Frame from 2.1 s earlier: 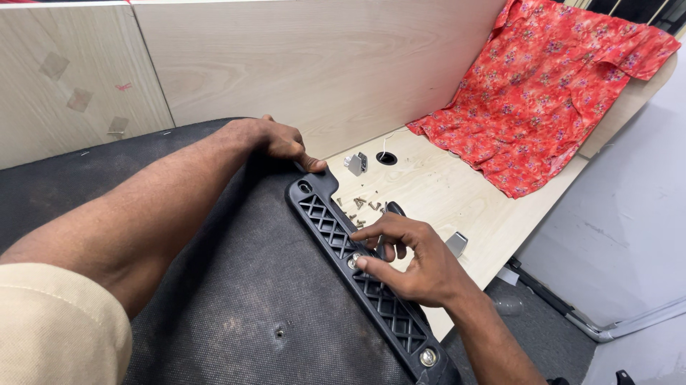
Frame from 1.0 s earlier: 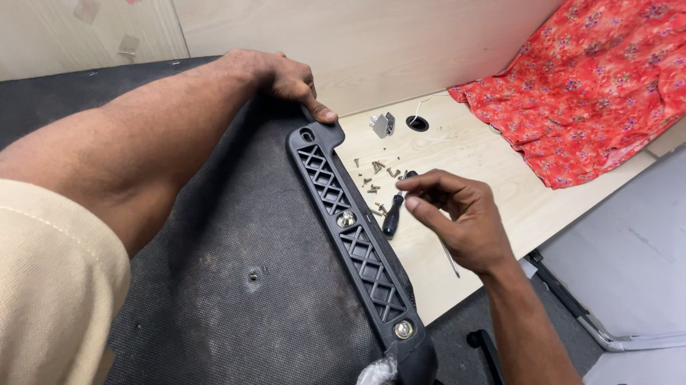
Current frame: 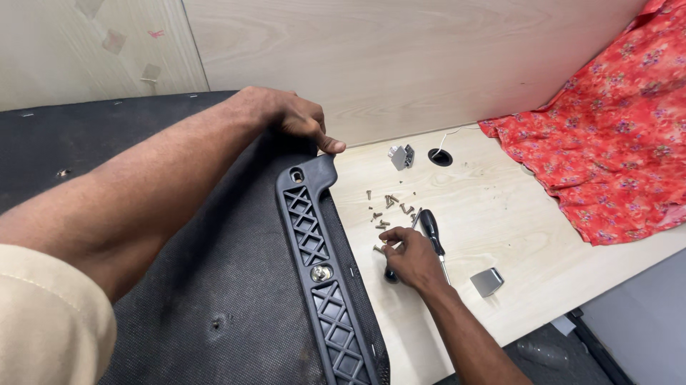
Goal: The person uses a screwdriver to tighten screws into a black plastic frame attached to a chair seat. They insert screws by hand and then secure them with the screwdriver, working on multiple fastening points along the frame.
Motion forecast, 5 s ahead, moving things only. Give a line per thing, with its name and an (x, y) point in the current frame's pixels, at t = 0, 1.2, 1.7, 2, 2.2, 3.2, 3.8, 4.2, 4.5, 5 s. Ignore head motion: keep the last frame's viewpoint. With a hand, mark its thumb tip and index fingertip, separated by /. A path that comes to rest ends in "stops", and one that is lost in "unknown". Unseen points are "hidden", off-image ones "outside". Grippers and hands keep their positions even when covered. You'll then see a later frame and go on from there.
silver screw: (378, 250) hidden (342, 202) (345, 191) (353, 174) (302, 192) (328, 180) (315, 172) stops
left hand: (344, 154)/(317, 148) (327, 173)/(313, 155) (328, 175)/(317, 153) (326, 177)/(319, 154) (330, 174)/(321, 152) (331, 167)/(319, 152) (330, 171)/(317, 151) (325, 158)/(324, 149) (330, 162)/(322, 152) (328, 165)/(323, 152)
right hand: (385, 249)/(383, 239) (356, 199)/(347, 195) (332, 208)/(331, 205) (342, 198)/(344, 194) (347, 180)/(350, 170) (307, 186)/(300, 174) (327, 171)/(323, 162) (316, 174)/(314, 158) (309, 179)/(309, 169) (311, 181)/(307, 172)

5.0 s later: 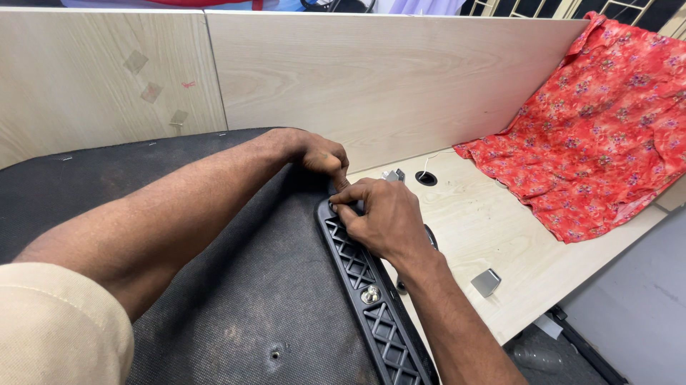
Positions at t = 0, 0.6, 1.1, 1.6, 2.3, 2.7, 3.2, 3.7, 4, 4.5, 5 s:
short black-handled screwdriver: (401, 286) (401, 286) (401, 286) (401, 286) (401, 286) (401, 286) (401, 286) (401, 286) (413, 258) (423, 238) (447, 207)
right hand: (339, 210)/(334, 203) (338, 212)/(341, 205) (339, 209)/(340, 203) (336, 212)/(343, 208) (339, 212)/(338, 200) (352, 204)/(353, 195) (440, 280)/(454, 266) (439, 277)/(450, 263) (408, 297)/(395, 273) (430, 255)/(415, 236) (446, 206)/(458, 195)

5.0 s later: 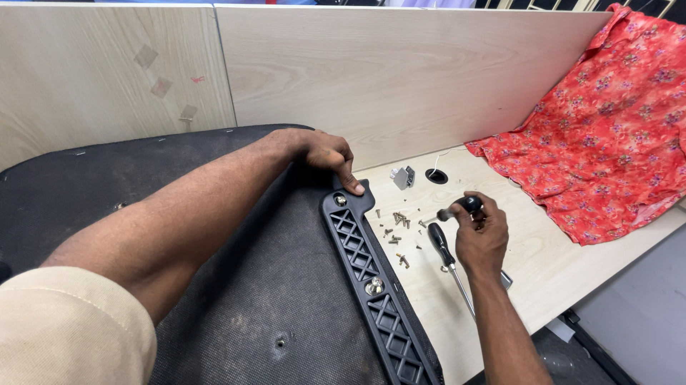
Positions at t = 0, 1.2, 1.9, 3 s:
short black-handled screwdriver: (454, 211) (412, 122) (396, 123) (410, 122)
left hand: (362, 192)/(342, 183) (360, 195)/(344, 185) (362, 197)/(345, 186) (364, 181)/(370, 182)
right hand: (454, 206)/(467, 194) (409, 105)/(446, 71) (386, 109)/(420, 75) (403, 109)/(446, 83)

